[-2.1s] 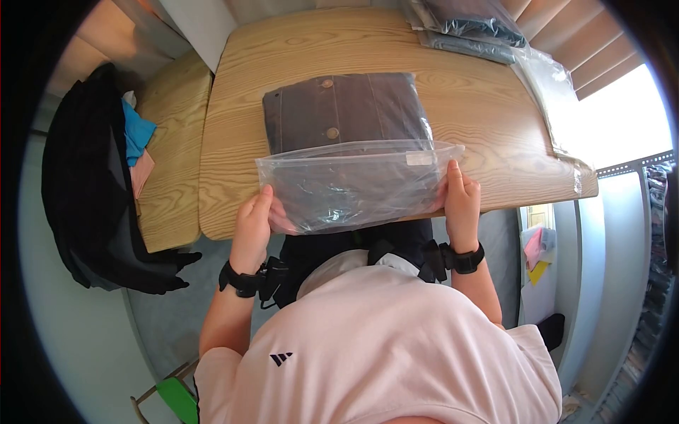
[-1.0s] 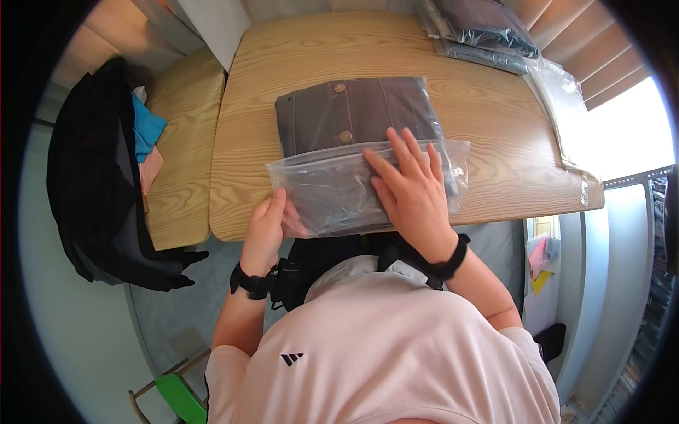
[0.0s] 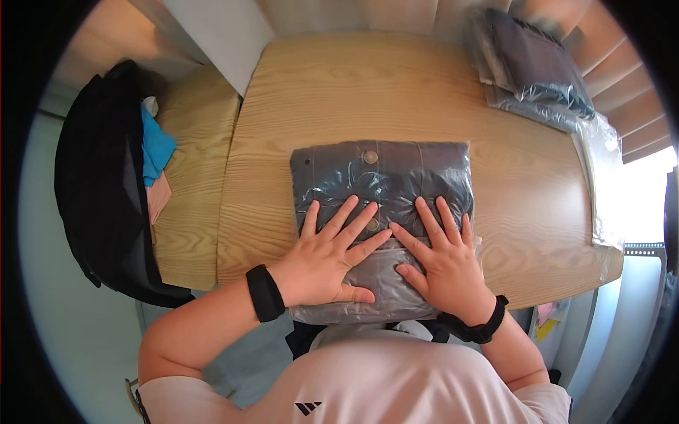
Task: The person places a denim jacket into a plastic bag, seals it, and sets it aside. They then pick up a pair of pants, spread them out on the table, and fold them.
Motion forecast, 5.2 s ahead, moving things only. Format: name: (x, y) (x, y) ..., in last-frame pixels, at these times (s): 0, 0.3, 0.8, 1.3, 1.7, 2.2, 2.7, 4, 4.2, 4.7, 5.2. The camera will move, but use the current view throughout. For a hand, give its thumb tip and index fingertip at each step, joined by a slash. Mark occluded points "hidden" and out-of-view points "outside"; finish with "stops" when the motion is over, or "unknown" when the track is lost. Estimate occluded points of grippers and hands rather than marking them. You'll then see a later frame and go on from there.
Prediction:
denim jacket in clear zip bag: (382, 225) (384, 233) (397, 255) (410, 258) (416, 261) (458, 281) (437, 302) (395, 280) (395, 289) (392, 276) (399, 285)
left hand: (371, 303)/(385, 233) (368, 300)/(383, 231) (391, 279)/(411, 228) (482, 276)/(486, 240) (460, 286)/(460, 246) (464, 361)/(482, 352) (424, 419)/(453, 412) (298, 330)/(312, 331) (298, 330)/(312, 331) (297, 332)/(310, 330) (293, 326)/(299, 320)
right hand: (401, 267)/(397, 227) (405, 267)/(402, 228) (477, 273)/(488, 247) (498, 254)/(489, 253) (503, 260)/(494, 255) (495, 323)/(499, 312) (473, 315)/(474, 316) (476, 318)/(471, 318) (461, 336)/(461, 334) (469, 326)/(477, 323) (462, 326)/(459, 322)

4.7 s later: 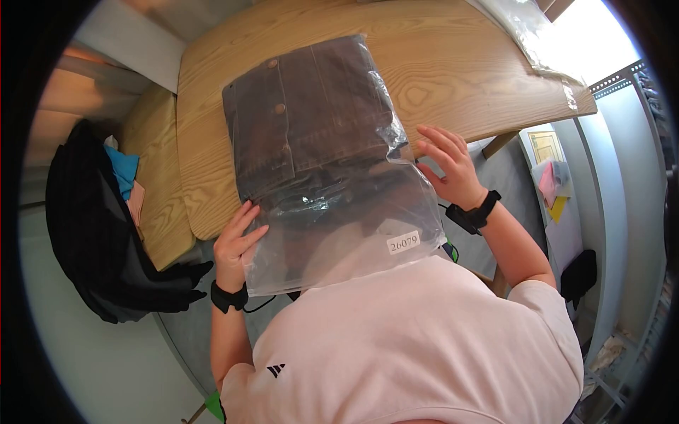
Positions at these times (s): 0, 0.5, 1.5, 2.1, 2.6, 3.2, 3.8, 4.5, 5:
denim jacket in clear zip bag: (320, 146) (317, 138) (300, 122) (298, 115) (292, 115) (303, 104) (304, 108) (300, 105) (295, 105)
left hand: (259, 239)/(266, 226) (250, 227)/(252, 219) (230, 185)/(244, 207) (228, 180)/(239, 204) (293, 178)/(292, 135) unknown
right hand: (424, 163)/(418, 144) (411, 161)/(403, 156) (404, 101)/(398, 129) (352, 173)/(332, 168) (334, 122)/(317, 104) (370, 97)/(371, 74) (384, 73)/(385, 78) (394, 67)/(390, 72) (391, 68)/(388, 72)

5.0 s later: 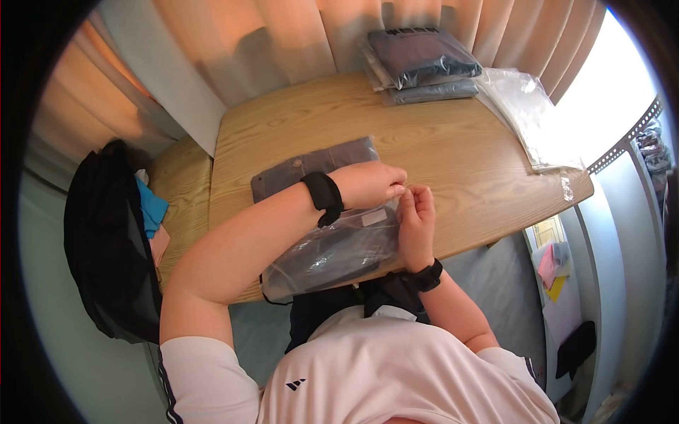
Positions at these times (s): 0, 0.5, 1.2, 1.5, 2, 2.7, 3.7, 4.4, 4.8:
denim jacket in clear zip bag: (324, 215) (322, 214) (323, 216) (321, 219) (327, 213) (317, 202) (324, 200) (323, 196) (315, 199)
left hand: (402, 191)/(390, 191) (401, 187)/(390, 190) (406, 188)/(399, 187) (400, 194)/(392, 194) (322, 250)/(324, 234) (264, 194)/(262, 195) (374, 187)/(365, 188) (336, 196)/(329, 198) (251, 224)/(248, 224)
right hand: (406, 191)/(403, 194) (405, 186)/(405, 190) (409, 190)/(408, 183) (408, 196)/(406, 187) (421, 182)/(422, 182) (381, 184)/(381, 187) (380, 187)/(379, 190) (382, 187)/(381, 191) (385, 182)/(385, 188)

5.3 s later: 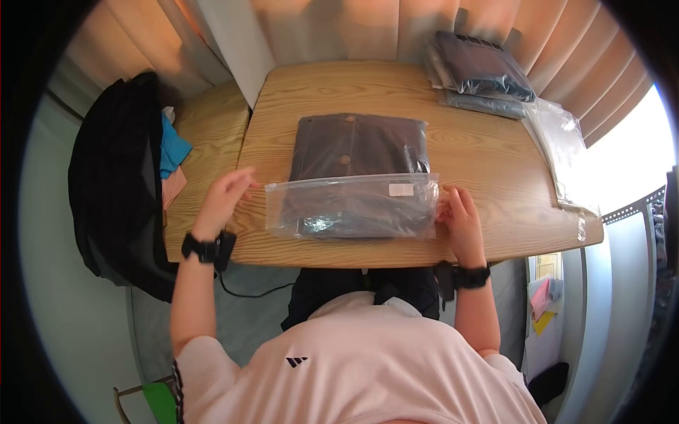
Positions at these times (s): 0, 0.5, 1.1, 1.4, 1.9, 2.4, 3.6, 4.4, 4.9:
denim jacket in clear zip bag: (360, 175) (359, 176) (373, 197) (371, 196) (372, 195) (373, 194) (381, 180) (357, 125) (364, 94)
left hand: (251, 181)/(259, 173) (276, 225)/(280, 226) (295, 224)/(301, 240) (294, 227)/(295, 234) (359, 244)/(370, 203) (356, 241)/(369, 205) (271, 161)/(285, 165) (261, 211)/(264, 199) (287, 233)/(288, 231)
right hand: (449, 191)/(441, 193) (448, 212)/(444, 219) (461, 220)/(457, 225) (376, 241)/(374, 218) (392, 224)/(385, 199) (394, 225)/(388, 200) (451, 200)/(474, 152) (390, 141)/(402, 113) (374, 123)/(354, 95)

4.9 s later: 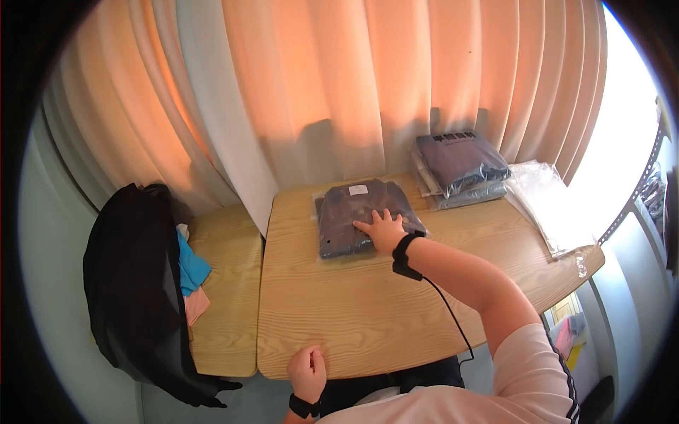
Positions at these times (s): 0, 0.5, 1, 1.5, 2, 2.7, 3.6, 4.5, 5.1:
denim jacket in clear zip bag: (364, 217) (375, 197) stops
dark purple pants: (129, 288) (129, 288) (129, 288) (129, 288) (130, 277) (209, 343) (238, 339) (205, 375) (175, 408)
left hand: (317, 352)/(318, 349) (318, 353)/(319, 351) (287, 340)/(296, 337) (149, 342)/(157, 336) (136, 304)/(147, 318) (312, 343)/(324, 350) (161, 285)/(146, 284) unknown
right hand: (378, 244)/(356, 221) (385, 214)/(372, 199) (363, 259)/(357, 258) (347, 276)/(342, 274) (347, 275)/(341, 274) (324, 328)/(309, 340) (321, 338)/(310, 336) unknown

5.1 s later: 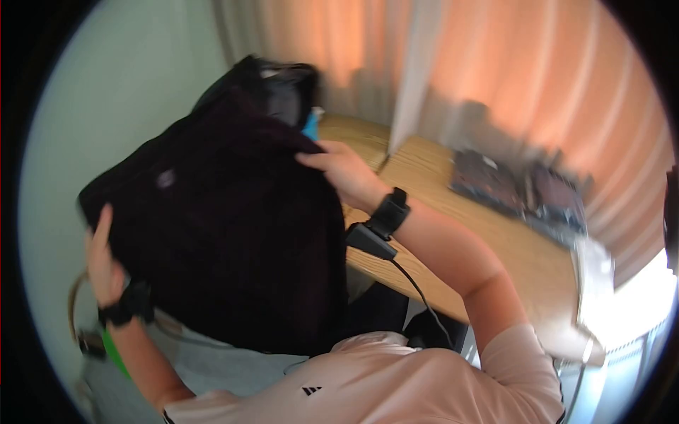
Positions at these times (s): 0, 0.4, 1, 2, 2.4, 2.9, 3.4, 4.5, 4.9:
dark purple pants: (228, 228) (218, 253) (243, 231) (269, 229) (285, 231) (314, 159) (267, 115) (466, 244) (456, 265)
left hand: (103, 208)/(113, 199) (128, 222)/(133, 211) (164, 199)/(170, 195) (282, 251)/(255, 194) (250, 239)/(236, 191) (304, 100)/(295, 79) unknown
right hand: (297, 159)/(287, 156) (262, 208)/(261, 188) (276, 172)/(273, 165) (269, 228)/(270, 204) (303, 210)/(294, 187) (416, 197)/(418, 160) (347, 285)/(349, 264) (571, 264)/(573, 259) (559, 313)/(560, 316)

